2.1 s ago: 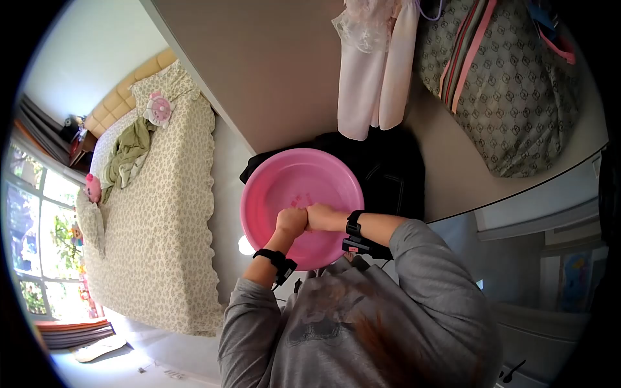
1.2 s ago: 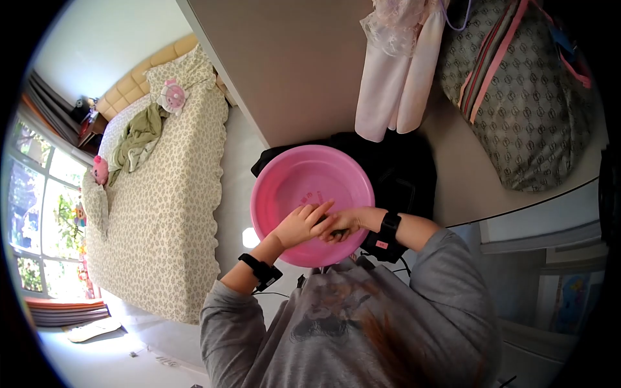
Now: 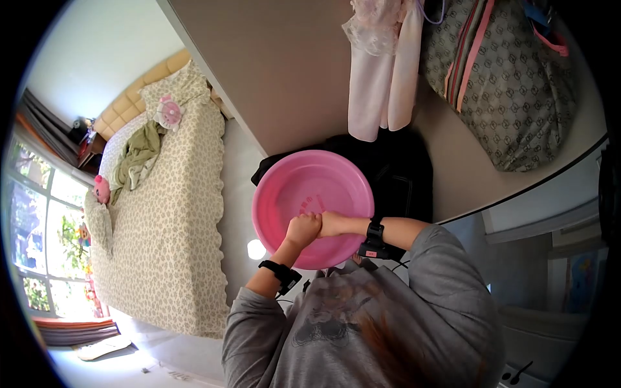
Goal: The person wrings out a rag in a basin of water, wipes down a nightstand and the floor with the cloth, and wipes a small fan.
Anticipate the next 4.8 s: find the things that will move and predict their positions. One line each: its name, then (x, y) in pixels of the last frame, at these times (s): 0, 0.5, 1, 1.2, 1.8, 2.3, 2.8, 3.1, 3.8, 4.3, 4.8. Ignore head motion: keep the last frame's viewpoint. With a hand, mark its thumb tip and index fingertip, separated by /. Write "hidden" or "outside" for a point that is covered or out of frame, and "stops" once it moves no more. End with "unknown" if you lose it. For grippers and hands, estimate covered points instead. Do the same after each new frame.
green rag: hidden hidden (318, 216) (324, 207) (343, 231) (371, 253) (410, 310) (411, 325) (293, 328) (213, 313) (179, 268)
left hand: (314, 222)/(313, 220) (316, 221)/(314, 218) (314, 224)/(313, 206) (312, 223)/(300, 202) (339, 236)/(338, 219) (361, 252)/(355, 248) (405, 302)/(412, 290) (411, 316)/(410, 308) (257, 318)/(255, 317) (180, 297)/(180, 293) (166, 276)/(165, 273)
right hand: (315, 234)/(322, 228) (316, 236)/(321, 228) (322, 226)/(324, 209) (329, 218)/(334, 197) (348, 242)/(353, 225) (374, 260)/(382, 244) (427, 300)/(424, 294) (423, 326)/(428, 313) (335, 309)/(333, 304) (252, 316)/(249, 313) (198, 282)/(191, 266)

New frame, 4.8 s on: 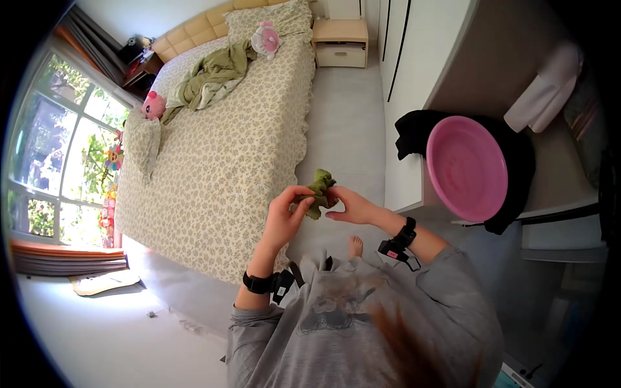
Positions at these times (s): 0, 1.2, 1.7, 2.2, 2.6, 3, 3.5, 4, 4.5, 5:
green rag: (319, 192) (342, 174) (364, 172) (363, 202) (410, 257) (468, 304) (512, 315) (544, 305) (567, 294) (579, 286)
left hand: (311, 197)/(309, 192) (331, 160)/(333, 155) (347, 176)/(355, 167) (364, 181)/(364, 187) (414, 234)/(409, 234) (473, 288)/(475, 284) (513, 302)/(516, 300) (551, 293)/(549, 291) (572, 286)/(571, 284) (581, 281)/(581, 279)
right hand: (329, 214)/(323, 194) (358, 162)/(354, 166) (387, 166)/(376, 171) (373, 215)/(379, 198) (419, 266)/(425, 252) (471, 309)/(479, 299) (516, 320)/(518, 319) (543, 315)/(543, 316) (565, 303)/(565, 303) (578, 294)/(579, 294)

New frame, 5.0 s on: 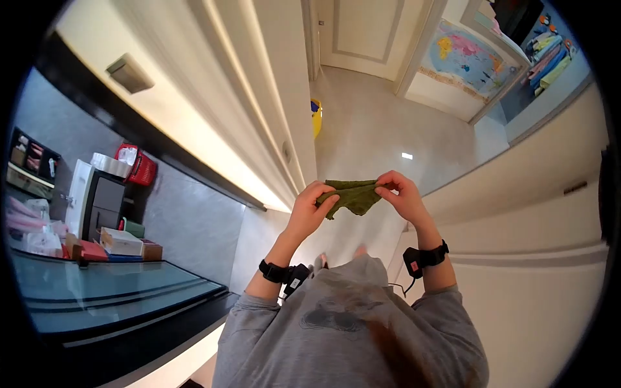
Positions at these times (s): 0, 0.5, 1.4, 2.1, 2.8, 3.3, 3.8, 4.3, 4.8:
green rag: (350, 196) (364, 116) (308, 35) (297, 20) (298, 31) (295, 34) (300, 39) (314, 54) (397, 125)
white paneled door with black handle: (367, 31) (367, 31) (367, 31) outside outside outside outside outside outside
left hand: (335, 195)/(333, 192) (352, 111)/(348, 112) (302, 34)/(299, 35) (297, 21)/(295, 24) (296, 32)/(293, 34) (294, 34)/(291, 36) (298, 39)/(295, 42) (314, 56)/(313, 60) (395, 122)/(395, 127)
right hand: (378, 188)/(379, 183) (380, 111)/(379, 108) (314, 25)/(313, 25) outside outside (343, 0)/outside (343, 2)/outside (320, 64)/(317, 64) (387, 114)/(387, 122)

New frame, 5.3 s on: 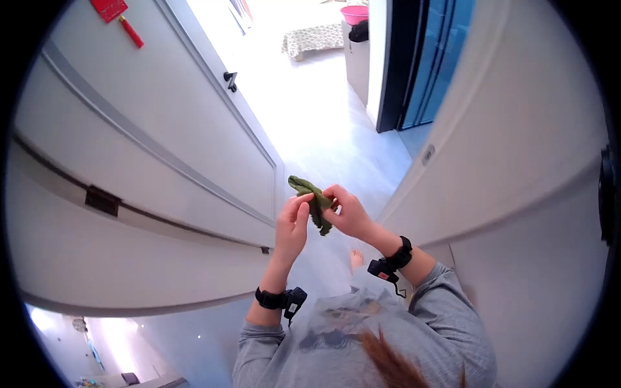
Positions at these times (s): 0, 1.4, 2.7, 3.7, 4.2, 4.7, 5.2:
green rag: (313, 203) (304, 31) (311, 1) (389, 4) (419, 13) (445, 28) (448, 43)
left hand: (305, 202)/(312, 194) (277, 28)/(275, 31) (310, 2)/(311, 1) (371, 0)/(374, 1) (398, 4)/(400, 5) (421, 16)/(423, 16) (432, 29)/(434, 30)
right hand: (316, 208)/(322, 195) (337, 23)/(336, 21) (317, 2)/(310, 4) (393, 2)/(394, 6) (423, 10)/(423, 15) (445, 25)/(447, 30) (445, 42)/(452, 45)

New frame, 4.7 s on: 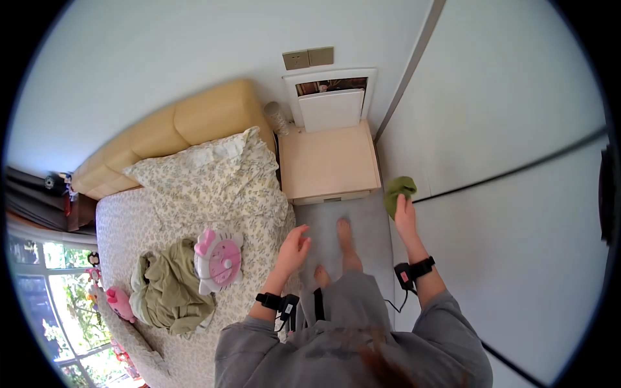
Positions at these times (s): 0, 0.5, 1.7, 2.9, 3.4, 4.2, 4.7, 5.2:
green rag: (398, 194) (347, 150) (362, 156) (363, 173) (292, 176) (394, 179) (362, 136) (368, 136)
left hand: (308, 237)/(305, 224) (306, 176)/(303, 168) (292, 171)/(284, 165) (298, 165)/(290, 158) (286, 173)/(279, 169) (337, 155)/(333, 145) (349, 165)/(345, 144) unknown
right hand: (399, 191)/(399, 186) (348, 159)/(357, 145) (356, 156)/(362, 143) (355, 176)/(363, 164) (281, 190)/(280, 174) (388, 182)/(391, 178) (366, 125)/(366, 128) (373, 130)/(369, 134)

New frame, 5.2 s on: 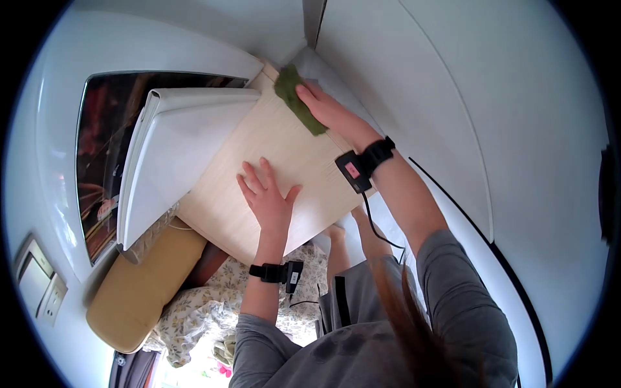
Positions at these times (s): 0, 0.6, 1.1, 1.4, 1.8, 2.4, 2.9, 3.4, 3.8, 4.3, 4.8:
green rag: (295, 97) (296, 98) (368, 165) (319, 114) (130, 208) (138, 175) (183, 110) (166, 199) (159, 207) (205, 152) (220, 152)
right hand: (297, 86)/(293, 83) (300, 90)/(293, 84) (367, 153)/(356, 154) (317, 135)/(318, 107) (149, 226)/(125, 227) (147, 190)/(124, 185) (194, 122)/(172, 106) (176, 205)/(161, 208) (171, 214)/(157, 221) (218, 158)/(195, 162) (218, 160)/(214, 144)

